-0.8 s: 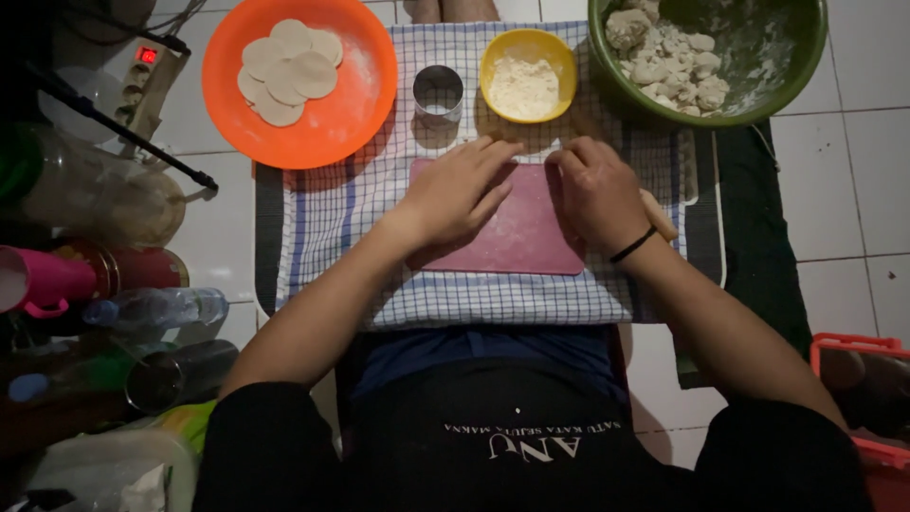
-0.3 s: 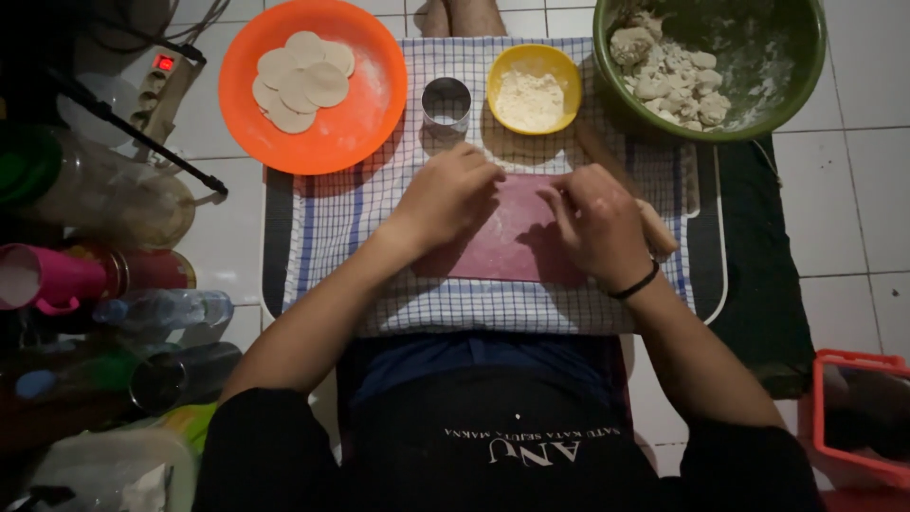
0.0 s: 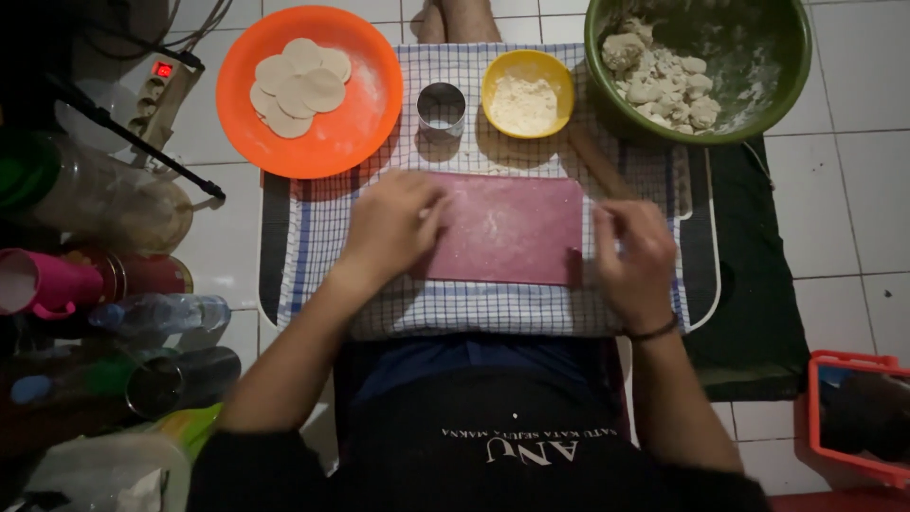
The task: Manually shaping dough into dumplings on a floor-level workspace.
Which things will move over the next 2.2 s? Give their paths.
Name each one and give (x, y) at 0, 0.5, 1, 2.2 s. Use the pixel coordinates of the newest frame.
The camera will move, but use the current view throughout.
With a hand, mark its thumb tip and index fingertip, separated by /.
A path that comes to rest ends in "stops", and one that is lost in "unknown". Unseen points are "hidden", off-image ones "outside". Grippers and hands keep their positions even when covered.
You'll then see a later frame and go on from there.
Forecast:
small folding table covered with checkered cloth: (488, 195) (491, 199) (493, 201) (491, 215)
left hand: (449, 203)/(442, 198) (275, 232)/(248, 228) (282, 237)/(270, 275) (499, 203)/(506, 185)
right hand: (598, 210)/(596, 212) (711, 235)/(727, 235) (717, 231)/(724, 237) (497, 225)/(470, 236)

